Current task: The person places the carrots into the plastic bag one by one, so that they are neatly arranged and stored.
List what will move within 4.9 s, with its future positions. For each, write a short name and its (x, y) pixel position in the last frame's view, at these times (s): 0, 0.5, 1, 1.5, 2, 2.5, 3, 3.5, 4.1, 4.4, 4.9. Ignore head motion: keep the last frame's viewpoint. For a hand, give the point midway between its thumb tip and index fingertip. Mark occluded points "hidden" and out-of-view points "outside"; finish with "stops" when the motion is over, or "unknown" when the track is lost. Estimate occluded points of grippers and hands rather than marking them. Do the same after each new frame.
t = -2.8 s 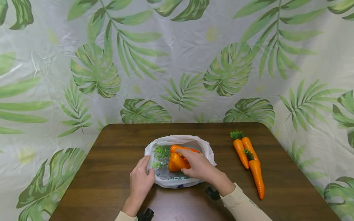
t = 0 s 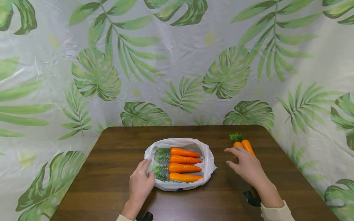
orange carrot with green top: (257, 180) (257, 180) (258, 180) (257, 180) (258, 180) (258, 178) (257, 172) (252, 166) (245, 159) (240, 155) (229, 150)
right hand: (227, 156) (246, 162) (254, 167) (254, 168) (255, 167) (256, 165) (255, 160) (251, 155) (243, 150) (239, 147) (228, 141)

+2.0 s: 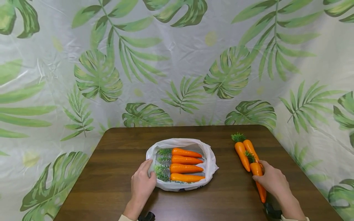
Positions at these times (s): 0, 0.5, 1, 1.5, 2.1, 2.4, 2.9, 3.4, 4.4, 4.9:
orange carrot with green top: (259, 180) (260, 178) (258, 172) (253, 166) (246, 159) (242, 155) (231, 150) (217, 146) (196, 140) (189, 141)
right hand: (257, 168) (258, 165) (257, 160) (252, 155) (245, 150) (241, 147) (229, 141) (215, 138) (194, 135) (188, 139)

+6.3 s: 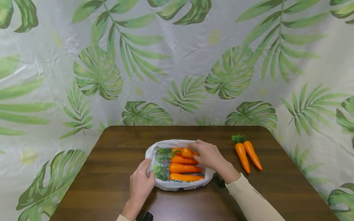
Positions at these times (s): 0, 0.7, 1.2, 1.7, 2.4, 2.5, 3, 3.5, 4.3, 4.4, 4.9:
orange carrot with green top: (252, 154) (252, 154) (252, 154) (252, 154) (252, 152) (252, 152) (250, 155) (252, 152) (249, 150) (248, 150) (245, 145)
right hand: (193, 151) (207, 144) (226, 136) (241, 138) (247, 144) (248, 146) (248, 148) (251, 145) (248, 142) (247, 142) (243, 138)

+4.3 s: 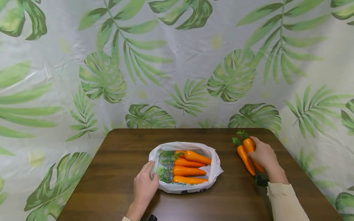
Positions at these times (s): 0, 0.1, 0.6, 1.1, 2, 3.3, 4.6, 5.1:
orange carrot with green top: (252, 152) (251, 151) (248, 147) (244, 145) (220, 147) (191, 160) (194, 164) (197, 165)
right hand: (251, 144) (250, 144) (246, 140) (242, 138) (219, 140) (190, 157) (197, 161) (201, 156)

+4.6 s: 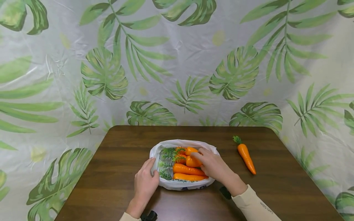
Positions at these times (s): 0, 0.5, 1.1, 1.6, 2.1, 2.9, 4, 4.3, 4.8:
orange carrot with green top: (246, 157) (246, 157) (246, 157) (246, 157) (245, 156) (249, 156) (248, 155) (247, 152) (243, 149)
right hand: (198, 159) (202, 154) (220, 145) (232, 142) (240, 145) (244, 149) (244, 145) (242, 143) (236, 140)

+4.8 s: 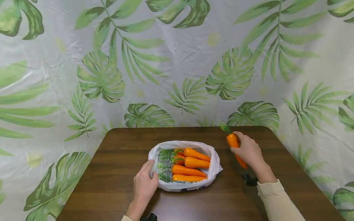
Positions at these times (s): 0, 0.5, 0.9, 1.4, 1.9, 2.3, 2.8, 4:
orange carrot with green top: (236, 149) (225, 145) (217, 144) (207, 143) (198, 146) (193, 152) (191, 163) (193, 172)
right hand: (234, 139) (224, 137) (216, 137) (207, 137) (199, 142) (193, 148) (191, 160) (194, 170)

